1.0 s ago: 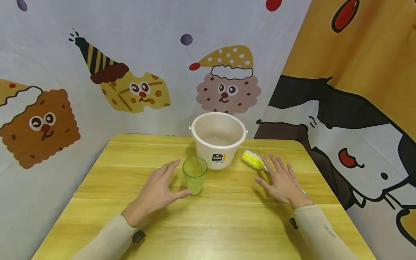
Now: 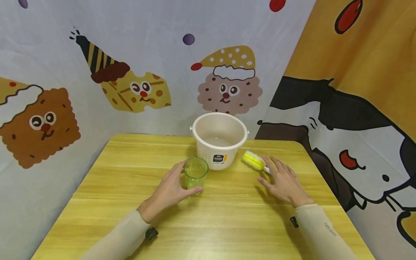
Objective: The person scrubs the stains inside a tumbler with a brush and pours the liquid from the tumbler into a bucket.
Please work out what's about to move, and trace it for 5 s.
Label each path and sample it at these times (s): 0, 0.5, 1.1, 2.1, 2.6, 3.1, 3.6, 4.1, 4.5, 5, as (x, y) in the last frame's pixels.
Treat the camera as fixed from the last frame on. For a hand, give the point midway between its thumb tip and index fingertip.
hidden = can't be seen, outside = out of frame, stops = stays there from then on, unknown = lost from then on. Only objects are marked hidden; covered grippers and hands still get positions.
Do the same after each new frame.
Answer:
yellow sponge brush with blue handle: (266, 169) (266, 169) (266, 169) (267, 170) (267, 170) (268, 171) (269, 171) (272, 170) (274, 167) (273, 164)
right hand: (262, 168) (263, 168) (266, 169) (270, 171) (273, 173) (274, 176) (276, 175) (278, 173) (279, 171) (277, 167)

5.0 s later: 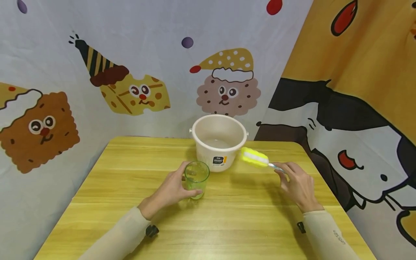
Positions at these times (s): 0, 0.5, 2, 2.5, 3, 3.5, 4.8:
yellow sponge brush with blue handle: (272, 165) (268, 165) (256, 164) (252, 164) (248, 163) (244, 163) (237, 164)
right hand: (276, 168) (272, 166) (260, 164) (258, 163) (256, 162) (254, 163) (243, 164)

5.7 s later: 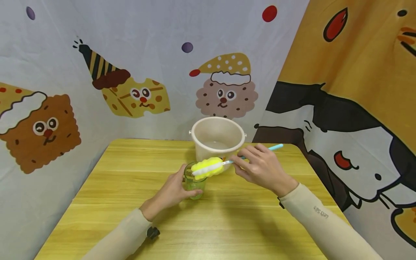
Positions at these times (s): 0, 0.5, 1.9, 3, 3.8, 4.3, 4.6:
yellow sponge brush with blue handle: (229, 162) (225, 159) (209, 159) (202, 168) stops
right hand: (234, 160) (229, 157) (215, 155) (203, 164) stops

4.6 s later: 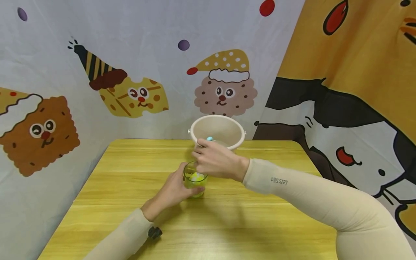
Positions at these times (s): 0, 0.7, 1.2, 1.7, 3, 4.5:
yellow sponge brush with blue handle: (200, 169) (201, 167) (201, 162) (199, 160) (204, 160) (199, 158)
right hand: (202, 163) (204, 161) (208, 156) (205, 151) (211, 153) (209, 149)

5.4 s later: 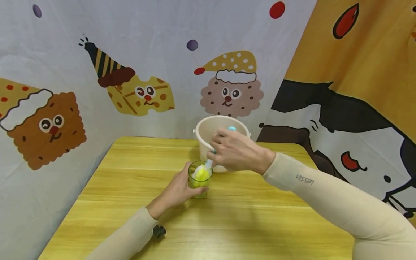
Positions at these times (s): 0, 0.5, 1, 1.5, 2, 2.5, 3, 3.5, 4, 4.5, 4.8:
right hand: (216, 160) (213, 158) (216, 151) (218, 153) (217, 155) (211, 154) (214, 151) (218, 156) (216, 158) (210, 157) (211, 152)

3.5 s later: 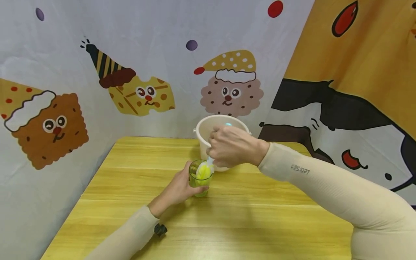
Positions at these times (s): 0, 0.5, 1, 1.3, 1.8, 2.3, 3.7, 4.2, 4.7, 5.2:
yellow sponge brush with blue handle: (211, 160) (208, 163) (204, 162) (203, 160) (203, 157) (205, 158) (204, 164) (203, 164) (200, 162) (202, 158)
right hand: (217, 155) (215, 156) (210, 156) (210, 151) (210, 147) (213, 150) (208, 157) (204, 154) (203, 151) (208, 148)

